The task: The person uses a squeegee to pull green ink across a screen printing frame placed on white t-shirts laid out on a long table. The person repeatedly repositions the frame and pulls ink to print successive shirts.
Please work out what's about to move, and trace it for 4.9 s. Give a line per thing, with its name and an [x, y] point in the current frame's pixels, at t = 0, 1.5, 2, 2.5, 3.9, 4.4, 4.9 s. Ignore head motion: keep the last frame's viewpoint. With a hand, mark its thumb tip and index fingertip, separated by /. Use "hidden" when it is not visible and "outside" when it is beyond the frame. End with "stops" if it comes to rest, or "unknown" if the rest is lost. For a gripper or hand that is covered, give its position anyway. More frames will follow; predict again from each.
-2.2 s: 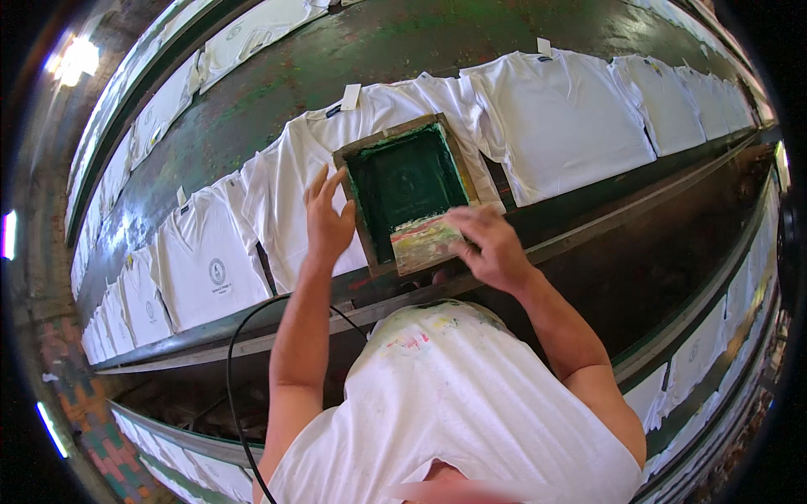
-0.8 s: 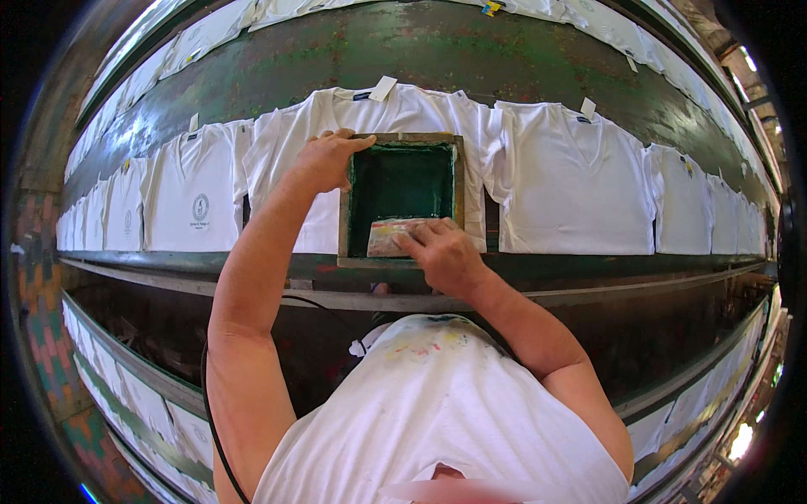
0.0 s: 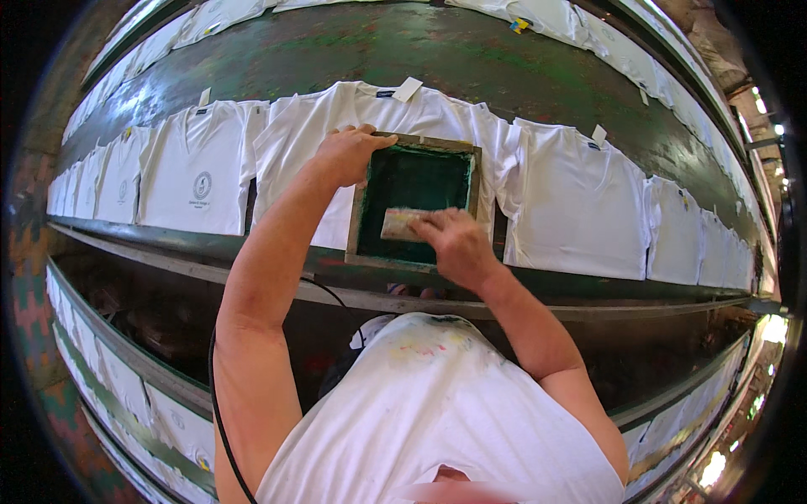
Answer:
wooden screen printing frame with green mesh: [415, 203] [416, 205] [419, 205] [596, 237] [606, 234] [610, 237] [624, 241]
paint-stained squeegee: [414, 226] [411, 255] [408, 260] [572, 285] [594, 281] [592, 279] [611, 275]
left hand: [357, 183]/[393, 138] [367, 198]/[371, 174] [356, 209]/[367, 190] [542, 236]/[555, 221] [570, 243]/[576, 237] [565, 240]/[568, 234] [572, 211]/[593, 186]
right hand: [436, 241]/[415, 223] [420, 276]/[415, 249] [464, 233]/[474, 210] [616, 266]/[619, 248] [621, 265]/[624, 249] [622, 264]/[624, 248] [618, 290]/[618, 274]

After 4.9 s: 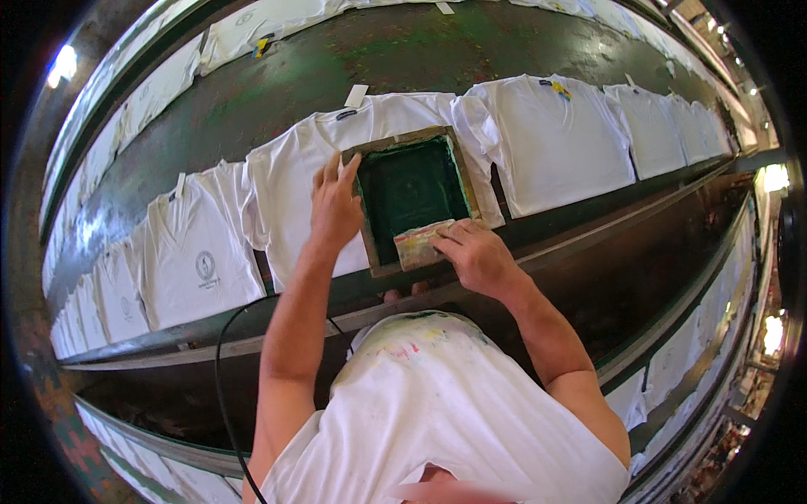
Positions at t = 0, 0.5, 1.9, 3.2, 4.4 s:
wooden screen printing frame with green mesh: [412, 199] [419, 199] [407, 201] [410, 195] [466, 170]
paint-stained squeegee: [426, 246] [424, 206] [403, 173] [425, 246] [480, 235]
left hand: [353, 198]/[357, 158] [359, 177]/[375, 149] [346, 192]/[364, 150] [349, 189]/[343, 150] [415, 203]/[414, 184]
right hand: [453, 258]/[435, 240] [450, 202]/[434, 194] [431, 176]/[408, 169] [445, 258]/[423, 245] [523, 192]/[520, 171]

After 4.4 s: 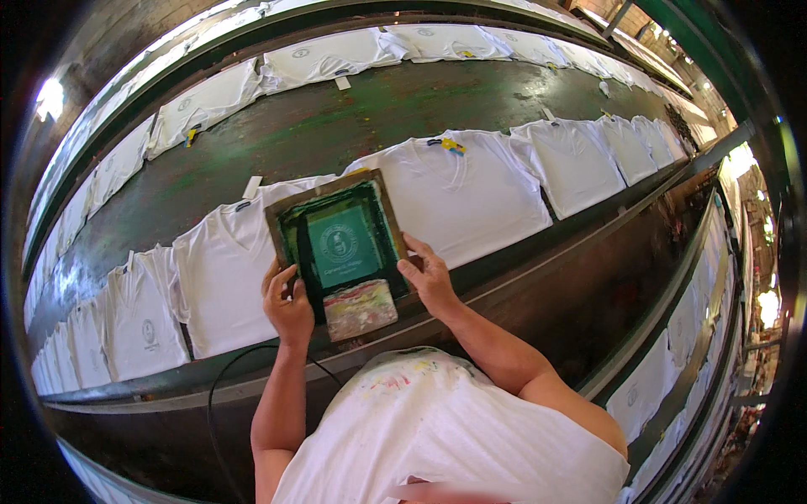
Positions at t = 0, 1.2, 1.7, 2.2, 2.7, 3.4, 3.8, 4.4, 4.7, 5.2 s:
wooden screen printing frame with green mesh: [340, 249] [487, 214] [484, 217] [483, 217] [482, 217] [490, 216] [489, 215] [481, 218] stops
paint-stained squeegee: [359, 310] [505, 256] [505, 258] [502, 259] [501, 260] [512, 246] [508, 228] [501, 229] stops
left hand: [297, 284]/[293, 267] [461, 239]/[462, 227] [459, 241]/[460, 232] [454, 242]/[454, 236] [452, 243]/[450, 240] [442, 210]/[447, 174] [444, 213]/[449, 175] [437, 216]/[444, 179] stops
right hand: [400, 263]/[403, 241] [527, 223]/[524, 212] [530, 226]/[524, 210] [528, 227]/[523, 210] [528, 228]/[524, 209] [534, 254]/[521, 238] [525, 223]/[512, 217] [519, 234]/[504, 228] [517, 222]/[502, 220] [520, 227]/[504, 222]

